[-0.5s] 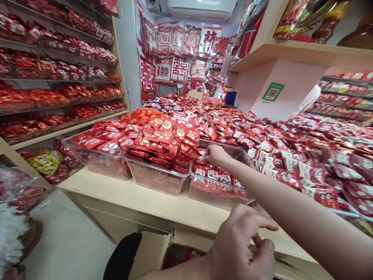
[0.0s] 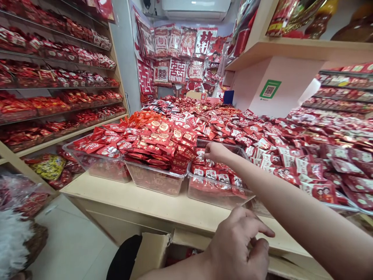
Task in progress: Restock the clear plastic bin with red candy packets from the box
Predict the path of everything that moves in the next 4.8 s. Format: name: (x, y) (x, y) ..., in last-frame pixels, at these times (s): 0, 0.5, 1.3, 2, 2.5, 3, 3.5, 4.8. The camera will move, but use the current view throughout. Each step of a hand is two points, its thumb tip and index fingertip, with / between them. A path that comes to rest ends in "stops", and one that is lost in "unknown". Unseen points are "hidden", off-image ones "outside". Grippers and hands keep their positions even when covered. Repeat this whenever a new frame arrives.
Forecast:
red candy packet: hidden hidden hidden hidden hidden hidden (284, 253) (212, 158)
left hand: (261, 245)/(276, 236) outside outside outside outside outside (307, 271)/(294, 239) (268, 256)/(260, 227)
right hand: (203, 156)/(206, 154) (239, 168)/(235, 169) unknown

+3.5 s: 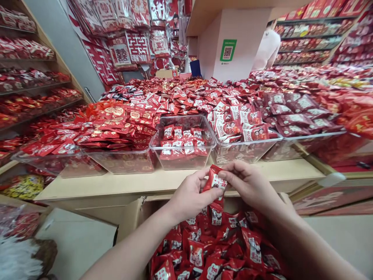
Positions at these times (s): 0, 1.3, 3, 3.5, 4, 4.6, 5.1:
red candy packet: (216, 184) (176, 134) hidden hidden hidden hidden hidden
red candy packet: hidden hidden hidden hidden (215, 188) (205, 163) (204, 157)
left hand: (225, 188)/(224, 173) (205, 189)/(204, 173) unknown
right hand: (219, 172)/(220, 176) (174, 130)/(179, 130) unknown

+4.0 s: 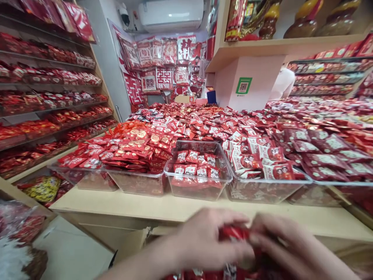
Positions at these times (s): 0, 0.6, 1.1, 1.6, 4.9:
red candy packet: (236, 236) (223, 200) (222, 193) (219, 191) hidden
left hand: (255, 251)/(256, 223) (219, 184)/(218, 180) (220, 187)/(212, 182) (218, 187)/(214, 185) (251, 265)/(239, 207)
right hand: (251, 237)/(258, 255) (226, 200)/(224, 196) (225, 200)/(226, 193) (218, 218)/(215, 203) (250, 242)/(258, 257)

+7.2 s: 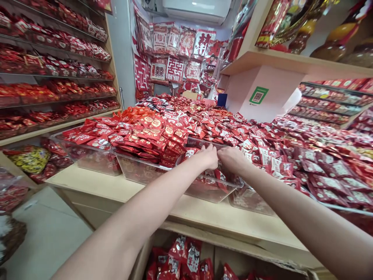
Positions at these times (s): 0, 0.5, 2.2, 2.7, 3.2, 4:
red candy packet: hidden hidden hidden hidden (241, 270) (230, 206)
left hand: (216, 162)/(217, 150) (213, 166)/(213, 157) unknown

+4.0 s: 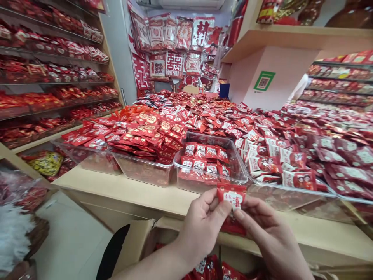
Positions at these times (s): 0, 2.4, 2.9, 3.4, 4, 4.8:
red candy packet: hidden hidden (272, 271) (235, 228) (224, 210) (228, 216)
left hand: (233, 201)/(237, 191) (256, 267)/(270, 276) (248, 228)/(254, 221) (239, 211)/(243, 219) (221, 198)/(215, 181) (202, 186)/(221, 187)

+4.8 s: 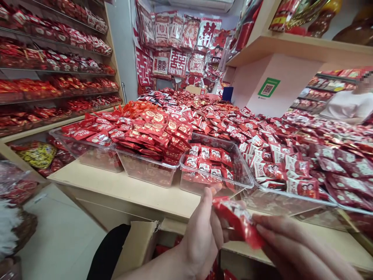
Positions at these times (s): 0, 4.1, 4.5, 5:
red and white candy packet: hidden (260, 259) (237, 216) (238, 227)
left hand: (210, 188)/(228, 190) outside/(251, 220) (243, 221)/(231, 195) (248, 230)/(242, 213)
right hand: (269, 251)/(253, 230) (272, 250)/(268, 265) (253, 219)/(247, 219) (254, 233)/(252, 239)

